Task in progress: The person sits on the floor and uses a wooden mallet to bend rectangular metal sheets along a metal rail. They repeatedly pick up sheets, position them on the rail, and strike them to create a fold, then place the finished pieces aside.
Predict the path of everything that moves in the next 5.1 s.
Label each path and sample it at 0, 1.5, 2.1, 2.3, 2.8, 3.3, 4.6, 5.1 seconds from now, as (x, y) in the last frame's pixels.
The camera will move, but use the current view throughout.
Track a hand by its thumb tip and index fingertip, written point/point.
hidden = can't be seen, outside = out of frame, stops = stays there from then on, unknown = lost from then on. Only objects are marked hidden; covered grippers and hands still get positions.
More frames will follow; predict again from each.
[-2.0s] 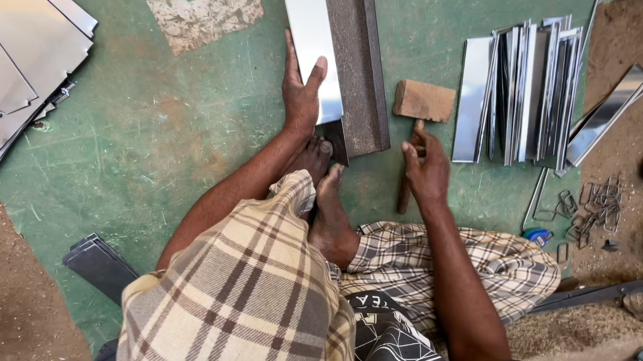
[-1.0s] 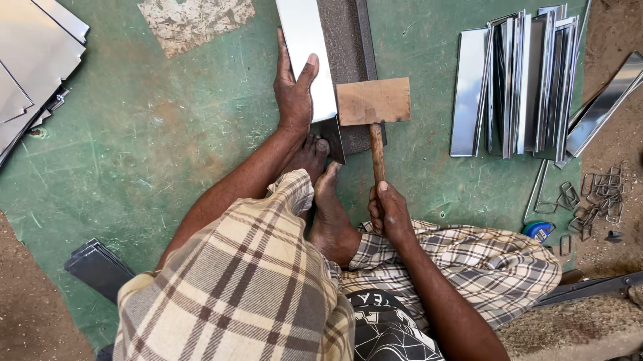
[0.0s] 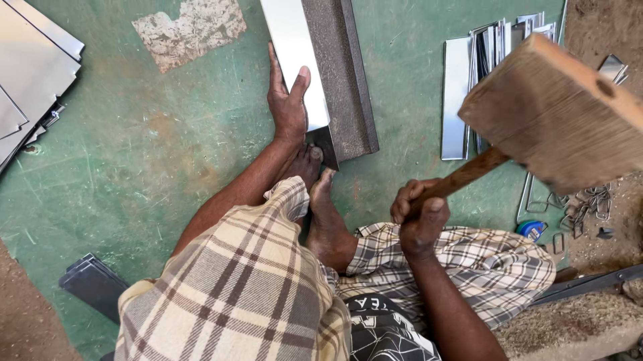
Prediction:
wooden mallet: (517, 138) (366, 96) (381, 93) (390, 47) (393, 12) (434, 8) (387, 106) (378, 116)
shiny rectangular metal strip: (298, 55) (297, 50) (306, 85) stops
left hand: (306, 70)/(271, 45) (310, 64)/(271, 33) (302, 29)/(277, 8) (296, 16)/(278, 1) (296, 21)/(289, 16) (295, 19)/(291, 16) (295, 13)/(294, 10) (293, 18)/(295, 18)
right hand: (433, 198)/(410, 195) (381, 149)/(389, 165) (392, 148)/(385, 170) (393, 120)/(380, 145) (398, 108)/(389, 123) (397, 104)/(386, 112) (396, 181)/(389, 191) (395, 181)/(386, 198)

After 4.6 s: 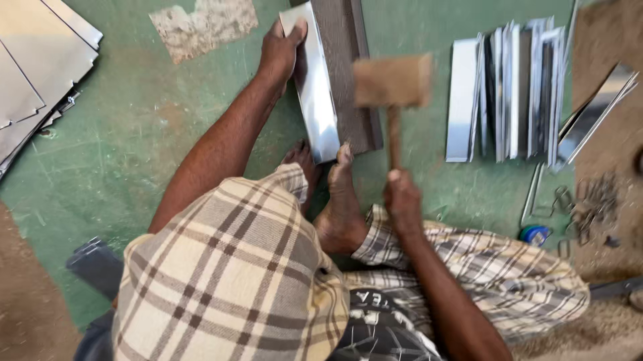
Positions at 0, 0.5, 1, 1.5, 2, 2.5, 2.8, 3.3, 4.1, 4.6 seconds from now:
wooden mallet: (393, 104) (383, 115) (361, 74) (423, 43) (481, 43) (432, 82) (395, 108) (427, 96) (379, 125) (453, 98)
shiny rectangular metal strip: (313, 83) (313, 86) (314, 87) (314, 91) (315, 89) (313, 87) (315, 89) (312, 77) (307, 68) (307, 71)
left hand: (306, 12)/(305, 10) (303, 17)/(305, 17) (306, 17)/(308, 16) (306, 14)/(310, 8) (308, 18)/(310, 14) (304, 18)/(308, 13) (306, 16)/(309, 13) (319, 81)/(295, 59) (307, 66)/(285, 44) (304, 65)/(287, 44)
right hand: (399, 179)/(392, 190) (398, 180)/(389, 197) (397, 138)/(386, 159) (392, 116)/(380, 134) (422, 108)/(394, 120) (417, 154)/(394, 170) (395, 163)/(385, 190) (416, 163)/(393, 182) (403, 178)/(385, 202) (413, 159)/(387, 181)

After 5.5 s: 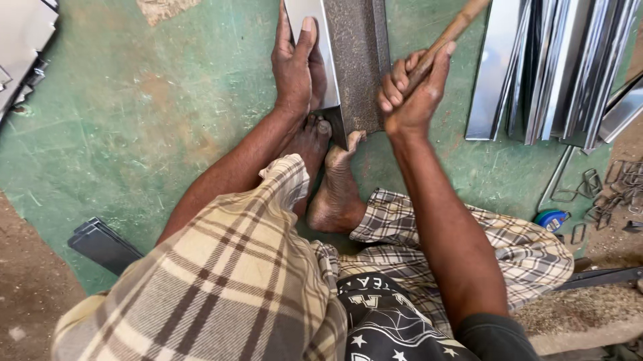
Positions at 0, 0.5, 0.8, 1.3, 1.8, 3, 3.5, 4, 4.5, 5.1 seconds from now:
wooden mallet: (467, 14) (387, 1) outside outside (413, 6) (415, 73) stops
shiny rectangular metal strip: (312, 33) (311, 22) (307, 20) (310, 22) (318, 24) (414, 135) (516, 91) (509, 83) (520, 84) (518, 94)
left hand: (307, 21)/outside (311, 22)/outside (312, 26)/outside (312, 24)/outside (308, 28)/outside (345, 66)/(333, 42) (315, 101)/(319, 68) (201, 219)/(206, 207) (166, 236)/(177, 228) (98, 209)/(120, 198)
right hand: (440, 54)/(403, 76) (402, 9)/(384, 45) (444, 18)/(420, 16) (437, 37)/(408, 59) (415, 33)/(388, 60) (362, 126)/(400, 85) (474, 91)/(507, 58) (481, 87)/(507, 60) (448, 88)/(502, 58) (454, 95)/(501, 55)

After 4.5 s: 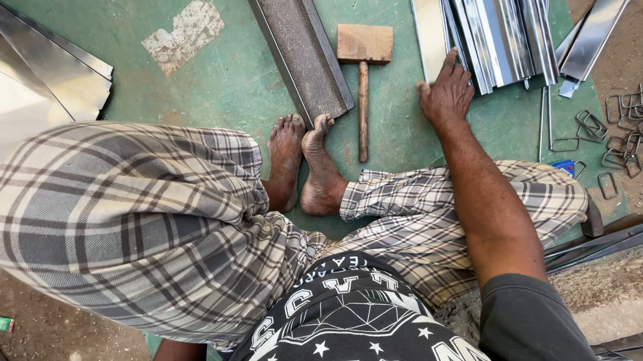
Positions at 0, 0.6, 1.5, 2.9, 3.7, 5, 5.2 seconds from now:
shiny rectangular metal strip: (435, 35) (430, 37) (438, 54) stops
shiny rectangular metal strip: (151, 272) (151, 272) (151, 272) (173, 264) (173, 266) (242, 43) (272, 69)
left hand: (195, 257)/(206, 253) (135, 222)/(154, 217) outside (200, 256)/(166, 272) (203, 260)/(169, 277) (218, 86)/(231, 56) (261, 94)/(282, 65)
right hand: (424, 85)/(460, 46) (432, 90)/(458, 44) (350, 159)/(353, 143) (353, 153)/(362, 141) (355, 153)/(363, 138) (337, 183)/(347, 177) (360, 108)/(352, 107)

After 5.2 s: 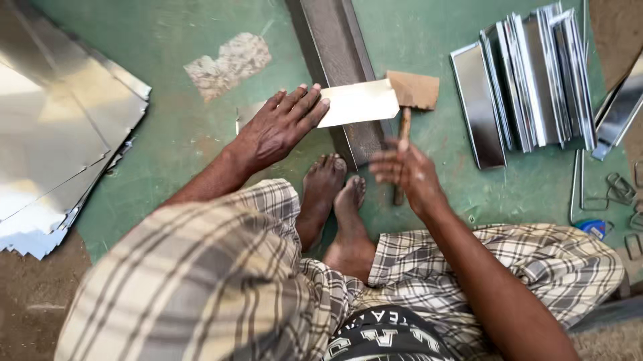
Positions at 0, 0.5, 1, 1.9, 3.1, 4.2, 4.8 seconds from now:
wooden mallet: (408, 107) (408, 107) (408, 107) (415, 116) (401, 113) (397, 115) (403, 117)
shiny rectangular metal strip: (320, 108) (312, 136) (291, 135) (288, 136) (291, 132) stops
left hand: (297, 127)/(324, 101) (292, 162)/(311, 128) (290, 170)/(288, 124) (333, 126)/(328, 112) (337, 122)/(333, 106) stops
right hand: (396, 149)/(384, 145) (373, 138)/(378, 125) (348, 130)/(347, 123) (406, 178)/(421, 179) (430, 178)/(420, 198) (421, 167)/(410, 195) (430, 175)/(427, 189)

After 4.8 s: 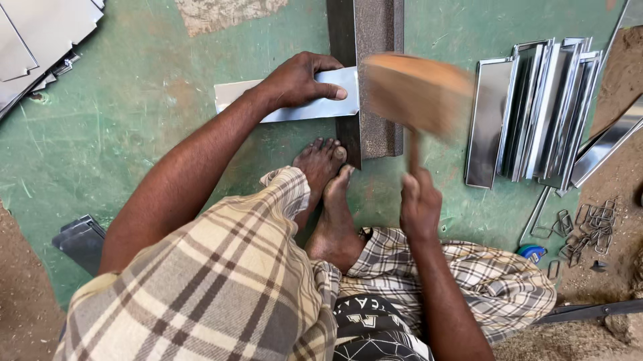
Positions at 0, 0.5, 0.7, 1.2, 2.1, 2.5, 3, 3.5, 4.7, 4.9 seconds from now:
wooden mallet: (416, 118) (430, 115) (426, 115) (426, 115) (426, 115) (426, 115) (426, 115) (537, 99) (417, 108) (516, 127)
shiny rectangular metal strip: (287, 97) (287, 98) (286, 98) (303, 46) (285, 105) (286, 102) stops
left hand: (344, 98)/(343, 75) (343, 101)/(332, 53) (339, 128)/(332, 101) (304, 70)/(299, 66) (272, 93)/(268, 86) (341, 99)/(336, 81) (339, 97)/(337, 77) stops
right hand: (421, 180)/(411, 190) (413, 166)/(408, 181) (414, 163)/(428, 156) (394, 164)/(405, 149) (359, 105)/(363, 102) (359, 103)/(361, 101) (388, 180)/(410, 175) (467, 190)/(449, 189) (422, 168)/(400, 189) (456, 170)/(422, 180)

